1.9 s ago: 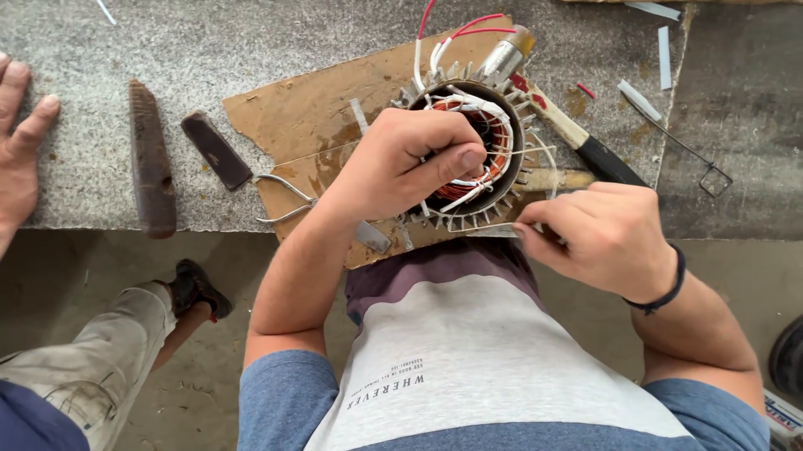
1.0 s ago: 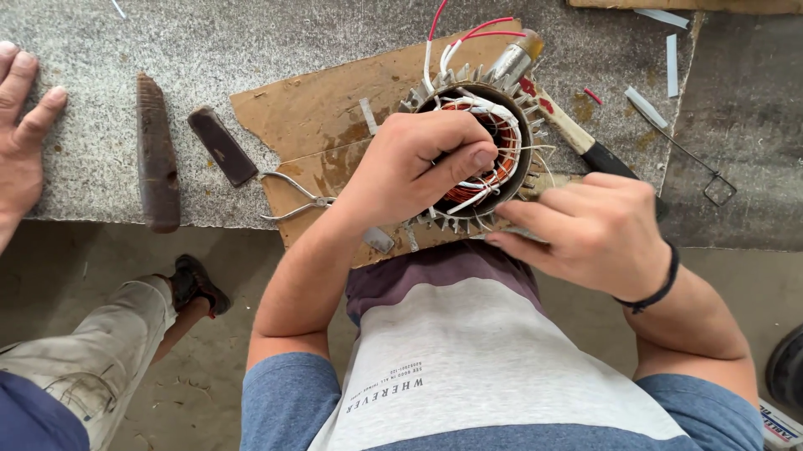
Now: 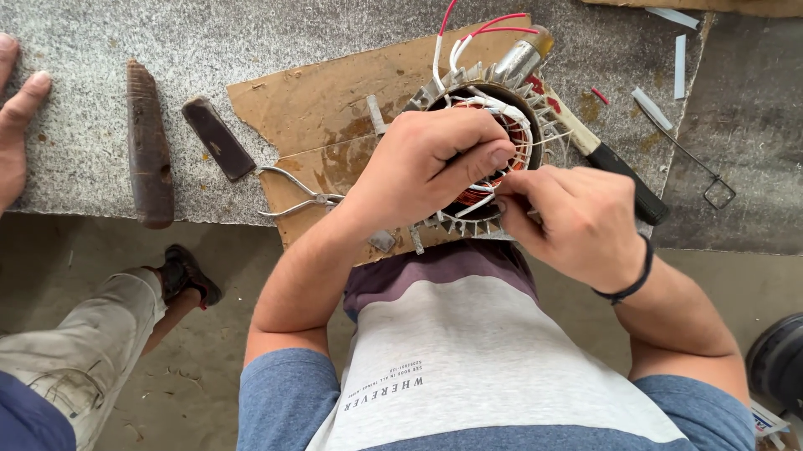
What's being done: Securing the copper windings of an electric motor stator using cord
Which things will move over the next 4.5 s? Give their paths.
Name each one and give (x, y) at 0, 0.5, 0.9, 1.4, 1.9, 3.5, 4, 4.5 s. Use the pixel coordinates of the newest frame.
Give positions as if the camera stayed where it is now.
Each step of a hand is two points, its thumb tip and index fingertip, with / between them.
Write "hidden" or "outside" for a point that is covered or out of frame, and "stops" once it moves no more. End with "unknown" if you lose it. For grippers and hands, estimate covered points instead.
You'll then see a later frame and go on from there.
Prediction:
white lacing cord: (532, 144) (536, 142) (539, 151) (503, 240) (509, 252) (558, 217) (562, 219) (535, 213)
left hand: (505, 148)/(499, 159) (506, 148)/(497, 158) (507, 153)/(496, 165) (511, 159)/(499, 172) (512, 192)/(499, 195) (528, 218)/(519, 222) (529, 225)/(509, 230) (508, 231)/(493, 226)
right hand: (506, 191)/(507, 188) (479, 225)/(516, 186) (518, 239)/(517, 240) (549, 343)/(504, 295) (630, 200)/(621, 212) unknown

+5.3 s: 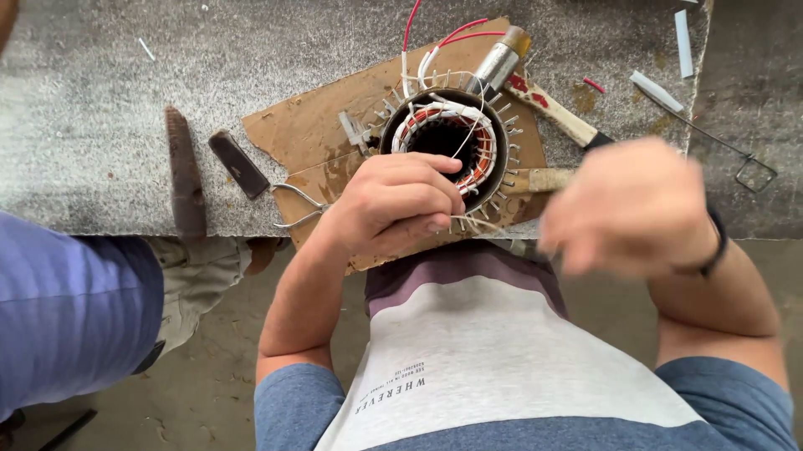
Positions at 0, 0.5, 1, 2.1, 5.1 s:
white lacing cord: (474, 222) (457, 132) (445, 129) (437, 219) (432, 153)
motor stator with copper windings: (444, 148) (444, 148) (435, 131) (439, 149) (439, 149)
left hand: (445, 217)/(450, 217) (479, 207)/(474, 206) (439, 216)/(417, 209) (353, 339)/(357, 347) (454, 213)/(462, 209)
right hand: (567, 256)/(550, 253) (469, 206)/(459, 191) (450, 192)/(455, 205) (446, 214)/(475, 236) (456, 94)/(473, 127)

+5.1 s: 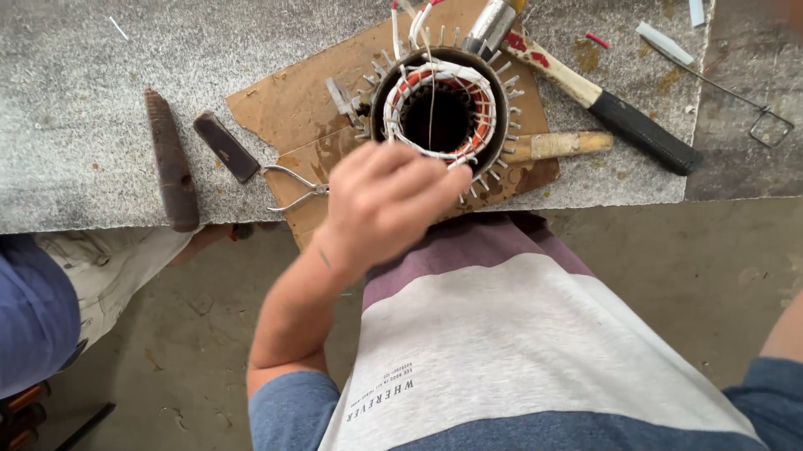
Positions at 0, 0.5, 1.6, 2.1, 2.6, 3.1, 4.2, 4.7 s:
white lacing cord: (432, 119) (460, 184) (412, 63) (410, 51) (427, 66) (425, 84) (488, 120) (352, 66)
left hand: (459, 183)/(467, 179) (458, 181)/(455, 191) (454, 195)/(458, 186) (451, 195)/(460, 178) (418, 142)/(431, 129) (439, 149)/(441, 159) (469, 118)/(431, 138) (453, 120)/(437, 138)
right hand: (455, 51)/(476, 86) (455, 155)/(468, 147) (432, 153)/(451, 137) (427, 152)/(424, 149) (421, 155)/(431, 168) (447, 170)/(435, 167) (452, 137)/(393, 30) (436, 119)/(386, 38)

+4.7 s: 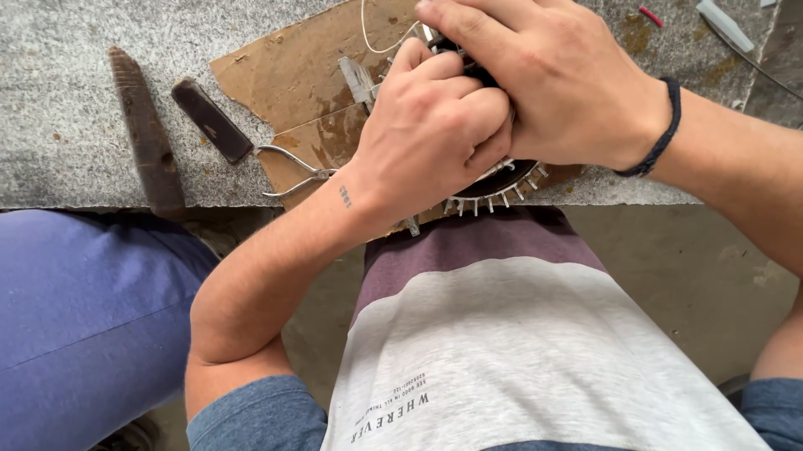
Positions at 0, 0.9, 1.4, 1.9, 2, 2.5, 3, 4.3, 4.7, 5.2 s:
white lacing cord: (376, 48) (485, 131) (464, 104) (460, 117) (459, 110) (465, 127) (508, 164) (469, 208) (485, 251) (469, 222)
motor stator with copper windings: (474, 125) (461, 123) (475, 129) (465, 121) (461, 120) (476, 123) (497, 110) (484, 104) stops
left hand: (492, 119)/(472, 140) (479, 108)/(440, 148) (464, 102)/(417, 147) (453, 104)/(410, 147) (452, 104)/(411, 145) (452, 110)/(407, 153) (520, 157)/(449, 171) (471, 294)/(474, 277) (454, 161)/(464, 140) (484, 168)/(493, 160)
right hand: (471, 116)/(422, 16) (447, 105)/(419, 46) (462, 133)/(439, 13) (488, 155)/(533, 159) (502, 150)/(535, 159) (515, 151)/(553, 175) (488, 157)/(513, 150) (477, 178)/(486, 198) (514, 252)/(535, 254) (485, 212)/(537, 227)

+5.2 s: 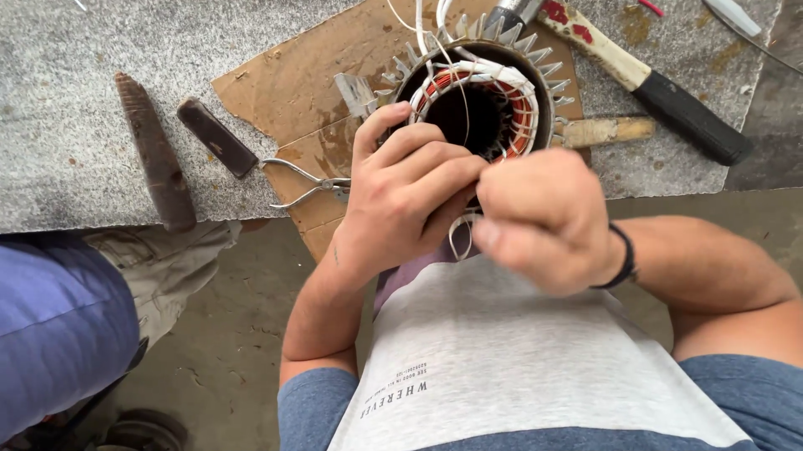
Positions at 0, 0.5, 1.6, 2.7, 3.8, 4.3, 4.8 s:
white lacing cord: (459, 236) (490, 224) (469, 118) (456, 113) (449, 128) (452, 135) (471, 108)
motor stator with copper windings: (474, 115) (475, 118) (456, 124) (453, 115) (465, 119) (471, 123) (480, 112)
flat light wooden stick: (605, 130) (605, 130) (601, 225) (491, 223) (523, 200) (531, 188) (528, 179)
left hand: (472, 181)/(483, 170) (496, 191)/(494, 184) (473, 187)/(463, 189) (463, 180)/(455, 188) (459, 174)/(461, 172) (471, 181)/(460, 185) (486, 176)/(454, 191)
right hand: (472, 227)/(526, 239) (486, 281)/(495, 256) (674, 303)/(604, 283) (570, 295)/(554, 295) (646, 340)/(583, 295) (590, 294)/(600, 283) (673, 253)/(622, 246)

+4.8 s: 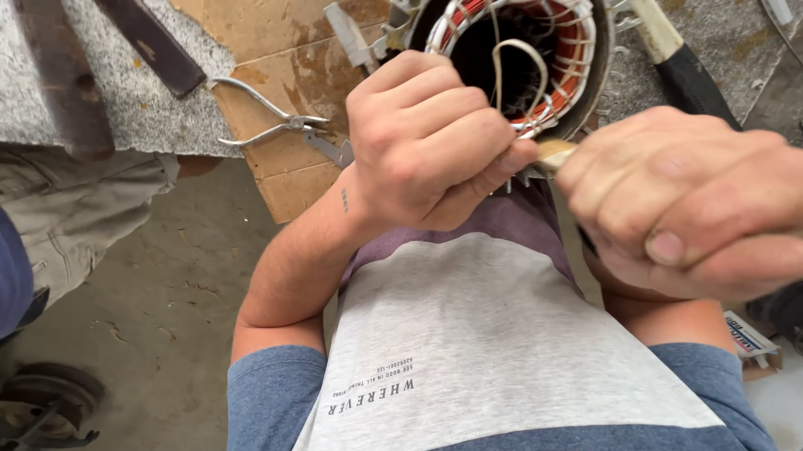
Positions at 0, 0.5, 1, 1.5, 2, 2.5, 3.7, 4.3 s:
white lacing cord: (517, 48) (513, 59) (503, 69) (574, 156) (511, 233) (498, 222) (433, 269) (474, 213)
motor stator with copper windings: (512, 60) (510, 63) (503, 72) (493, 75) (493, 75) (493, 75) (497, 58) (500, 79)
flat light wooden stick: (560, 155) (548, 163) (587, 124) (613, 99) (631, 81) stops
left hand: (526, 143)/(467, 158) (531, 149)/(468, 162) (515, 167)/(468, 167) (545, 218)/(511, 198) (499, 245)/(495, 233) (504, 314)/(506, 288) (483, 128)/(476, 126) (510, 158)/(494, 129)
right hand: (791, 276)/(668, 250) (711, 321)/(612, 270) (565, 237)/(599, 232) (588, 131)/(601, 150) (521, 186)/(489, 165) (514, 222)/(497, 212) (472, 259)/(471, 250) (461, 263)/(485, 251)

